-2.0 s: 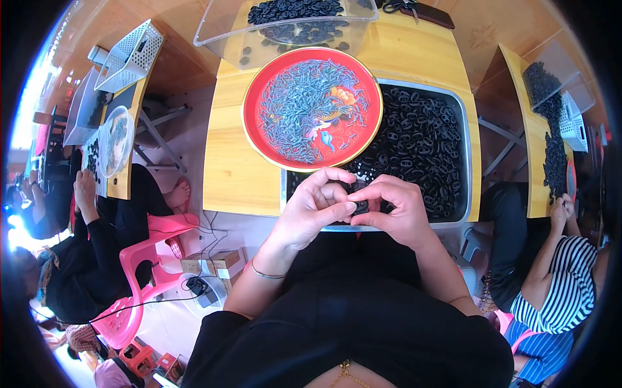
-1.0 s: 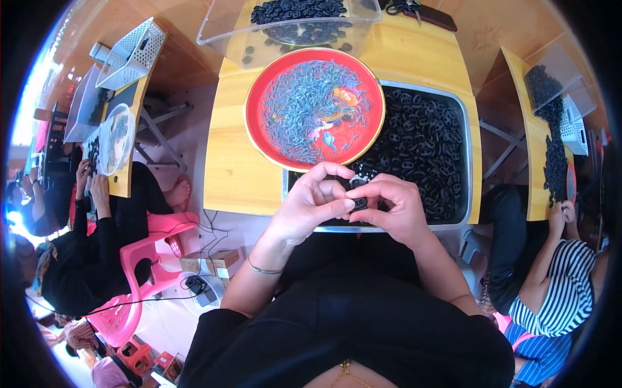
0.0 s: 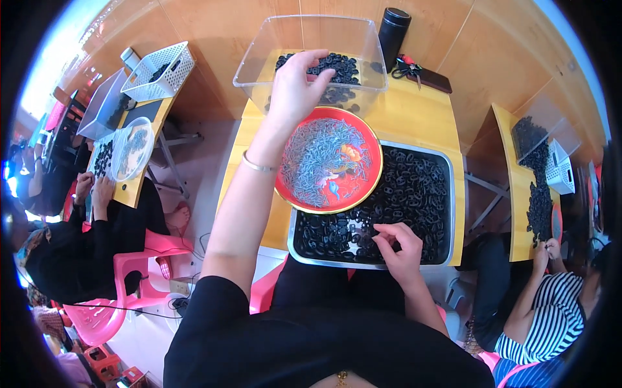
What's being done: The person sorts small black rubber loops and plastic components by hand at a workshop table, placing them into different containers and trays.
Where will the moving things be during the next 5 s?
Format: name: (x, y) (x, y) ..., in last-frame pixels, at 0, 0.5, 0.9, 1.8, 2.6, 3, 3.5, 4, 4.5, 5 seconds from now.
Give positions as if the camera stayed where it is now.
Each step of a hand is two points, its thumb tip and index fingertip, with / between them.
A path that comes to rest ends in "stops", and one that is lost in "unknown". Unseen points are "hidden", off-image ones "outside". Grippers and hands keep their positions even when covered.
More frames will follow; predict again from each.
small black buckle insert: hidden hidden hidden hidden hidden (357, 229) (356, 234) (356, 232) (363, 231) (369, 236)
small metal pin: hidden hidden hidden (333, 175) (339, 241) (345, 237) (352, 234) hidden hidden hidden
left hand: (331, 72)/(327, 60) (325, 183)/(329, 177) (322, 186)/(324, 179) (324, 182)/(325, 178) (334, 243)/(341, 234) (341, 239)/(344, 227) (349, 238)/(346, 220) (351, 238)/(346, 219) (355, 236)/(353, 231) (358, 238)/(358, 233)
right hand: (380, 235)/(380, 225) (377, 236)/(377, 229) (377, 236)/(376, 230) (376, 236)/(376, 229) (358, 229)/(355, 222) (374, 228)/(371, 221) (361, 234)/(365, 229) (361, 232)/(365, 228) (366, 231)/(369, 227) (372, 240)/(374, 232)

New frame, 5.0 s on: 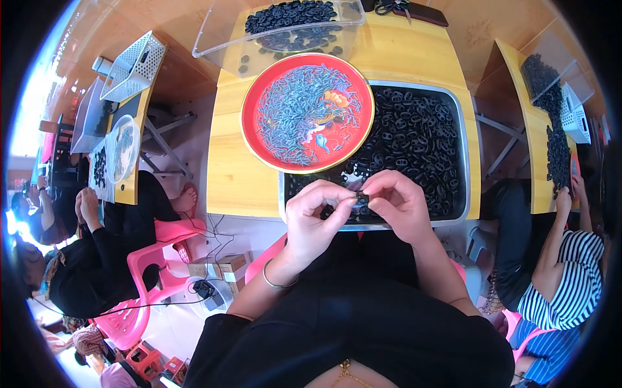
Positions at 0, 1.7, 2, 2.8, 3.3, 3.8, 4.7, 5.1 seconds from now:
small black buckle insert: (365, 195) (380, 192) (371, 184) hidden hidden hidden hidden hidden
black plastic oval buckle: (361, 200) (366, 193) (363, 184) (361, 187) (360, 188) (356, 196) (370, 181) hidden
left hand: (354, 199)/(353, 193) (361, 193)/(356, 186) (352, 187)/(348, 179) (356, 194)/(351, 181) (355, 195)/(352, 182) (350, 192)/(348, 178) (365, 175)/(361, 151) (324, 40)/(322, 25)
right hand: (370, 200)/(371, 190) (389, 189)/(390, 181) (378, 191)/(376, 177) (373, 192)/(373, 180) (370, 193)/(372, 183) (359, 203)/(356, 175) (367, 193)/(370, 162) (392, 174)/(394, 154)

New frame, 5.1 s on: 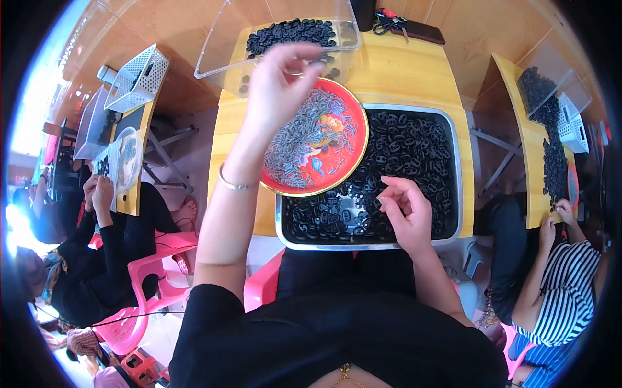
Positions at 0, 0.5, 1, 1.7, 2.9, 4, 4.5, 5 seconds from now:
small black buckle insert: hidden hidden hidden (343, 206) (357, 206) (359, 205) (365, 207) (387, 198)
small metal pin: hidden hidden hidden (333, 201) (354, 208) hidden hidden hidden
left hand: (320, 67)/(317, 51) (338, 153)/(340, 147) (327, 146)/(333, 134) (325, 198)/(329, 189) (351, 212)/(346, 197) (354, 211)/(354, 208) (358, 211)/(356, 207) (355, 219)/(357, 206)
right hand: (384, 197)/(386, 177) (382, 204)/(382, 186) (382, 202)/(379, 189) (360, 218)/(360, 211) (366, 208)/(368, 187) (371, 207)/(371, 189) (372, 206)/(369, 192) (396, 195)/(394, 189)

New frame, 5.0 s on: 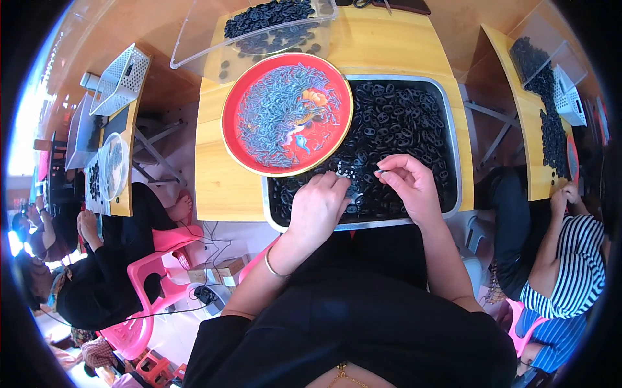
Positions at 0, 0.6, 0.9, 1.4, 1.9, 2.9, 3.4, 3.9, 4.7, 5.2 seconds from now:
small black buckle insert: (379, 173) (383, 173) (384, 176) (357, 181) (356, 183) hidden hidden hidden hidden hidden
black plastic oval buckle: hidden hidden (368, 196) (343, 186) (347, 187) (343, 190) (344, 190) (343, 192) (343, 208) (343, 200)
left hand: (348, 198)/(348, 184) (370, 197)/(368, 188) (369, 196)/(366, 190) (341, 186)/(348, 168) (340, 190)/(344, 171) (336, 193)/(339, 180) (336, 194)/(334, 182) (335, 195)/(336, 183) (336, 203)/(332, 172) (335, 196)/(332, 166)
right hand: (389, 169)/(386, 163) (388, 174)/(384, 164) (388, 178)/(385, 168) (362, 186)/(359, 171) (362, 184)/(362, 175) (352, 194)/(354, 182) (353, 193)/(357, 182) (350, 196)/(354, 189) (343, 219)/(341, 197) (341, 209)/(342, 192)

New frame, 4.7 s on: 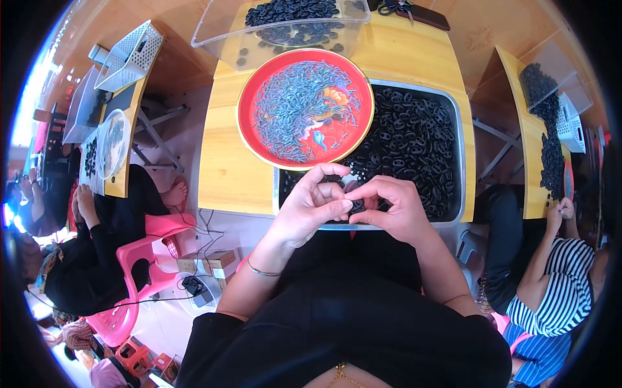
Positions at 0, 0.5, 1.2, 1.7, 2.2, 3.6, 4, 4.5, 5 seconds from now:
left hand: (350, 200)/(348, 169) (351, 193)/(348, 164) (318, 13)/(314, 1) (335, 127)/(341, 124) (334, 127)/(340, 122) (335, 112)/(337, 108) (339, 110)/(340, 106) (339, 109)/(341, 104) (337, 121)/(334, 120)
right hand: (355, 217)/(356, 195) (354, 207)/(357, 190) (394, 180)/(393, 164) (389, 187)/(388, 180) (388, 186)/(387, 178) (387, 185)/(385, 178) (387, 183)/(386, 175) (393, 176)/(392, 170) (386, 173)/(384, 166)

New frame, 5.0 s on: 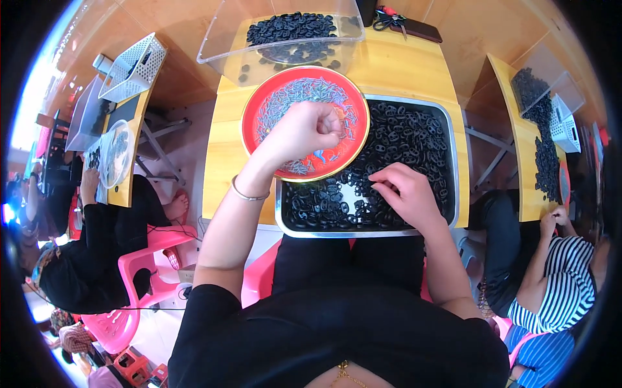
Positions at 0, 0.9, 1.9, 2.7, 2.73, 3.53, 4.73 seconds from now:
small black buckle insert: hidden hidden hidden (359, 198) (359, 198) (366, 199) (380, 197)
small metal pin: (341, 136) (352, 211) (347, 200) (355, 199) (355, 200) hidden hidden
left hand: (334, 135)/(331, 134) (350, 211)/(354, 205) (346, 202)/(343, 192) (354, 202)/(350, 192) (354, 203)/(351, 192) (360, 202)/(359, 200) (361, 195)/(369, 186)
right hand: (381, 183)/(379, 176) (361, 194)/(362, 187) (365, 200)/(365, 194) (367, 200)/(366, 191) (367, 201)/(366, 192) (374, 199)/(370, 192) (387, 198)/(385, 187)

